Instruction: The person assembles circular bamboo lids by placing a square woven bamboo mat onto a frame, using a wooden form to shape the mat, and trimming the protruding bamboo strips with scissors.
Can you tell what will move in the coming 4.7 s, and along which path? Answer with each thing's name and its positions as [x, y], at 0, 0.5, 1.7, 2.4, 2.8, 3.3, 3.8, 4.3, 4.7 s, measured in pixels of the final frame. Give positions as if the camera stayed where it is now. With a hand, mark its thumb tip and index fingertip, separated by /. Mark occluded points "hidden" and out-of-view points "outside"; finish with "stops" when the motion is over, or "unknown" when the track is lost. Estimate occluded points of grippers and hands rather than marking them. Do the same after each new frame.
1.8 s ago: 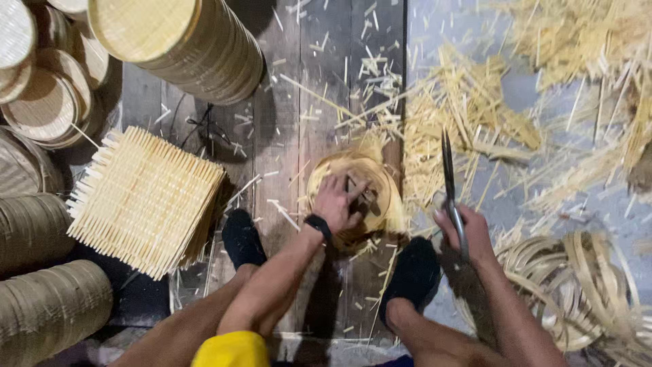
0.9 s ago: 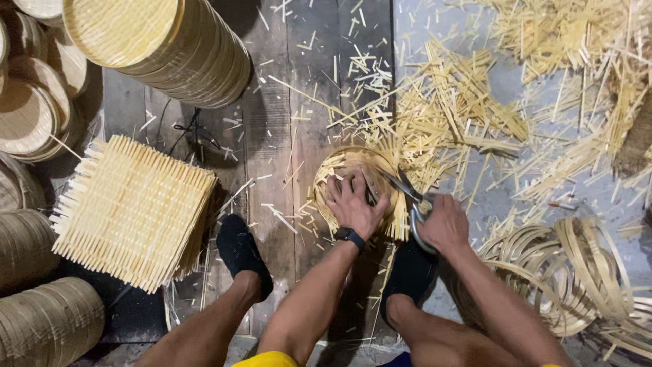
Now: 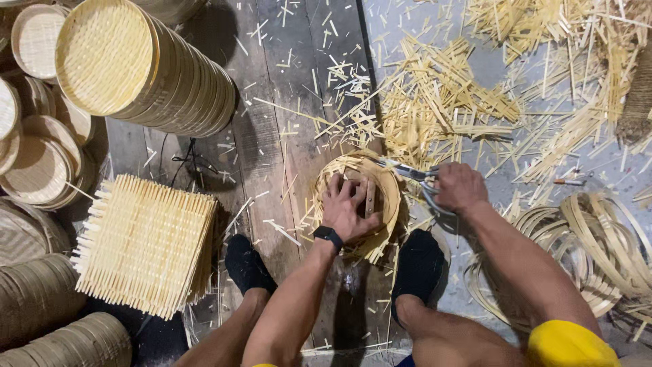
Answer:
large metal scissors: [420, 177] [412, 172] [410, 177] [403, 169] [400, 169] [400, 168] [392, 173] [382, 170] [436, 145]
round wooden form with handle: [363, 198] [361, 196] [352, 193] [355, 198] [353, 197] [351, 197] [355, 205] [350, 203] [349, 204]
left hand: [377, 219]/[367, 183] [380, 209]/[335, 170] [369, 206]/[322, 171] [339, 206]/[355, 172] [356, 224]/[347, 170] [357, 225]/[360, 188] [348, 240]/[369, 212] [362, 229]/[345, 176] [351, 195]/[331, 165]
right hand: [433, 187]/[443, 179] [426, 182]/[439, 167] [419, 187]/[432, 167] [420, 169]/[421, 169] [421, 179]/[426, 177] [420, 172]/[425, 163] [406, 179]/[417, 161] [406, 181]/[417, 172] [437, 168]/[464, 153]

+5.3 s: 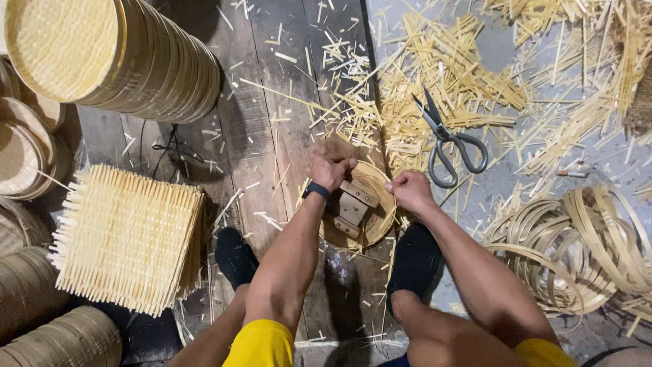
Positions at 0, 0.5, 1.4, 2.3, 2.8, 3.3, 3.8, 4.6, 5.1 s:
round wooden form with handle: [354, 206] [349, 207] [351, 188] [378, 201] [418, 191] [403, 193] [417, 198] [363, 179] [346, 188]
round woven bamboo lid: [357, 205] [351, 204] [350, 188] [327, 182] [315, 178] [300, 153] [67, 30] [58, 42] [58, 42]
left hand: [353, 163]/[344, 158] [312, 197]/[306, 196] [328, 214]/[332, 214] [285, 156]/[292, 166] [357, 208]/[351, 189] [298, 203]/[307, 186] [122, 101]/[111, 69] [295, 184]/[292, 178] [237, 209]/[227, 186]
right hand: [386, 185]/[393, 190] [388, 202]/[391, 201] [380, 212]/[380, 218] [390, 225]/[401, 174] [434, 212]/[439, 176] [419, 212]/[423, 177] [431, 213]/[437, 188] [394, 185]/[368, 169] [381, 197]/[378, 196]

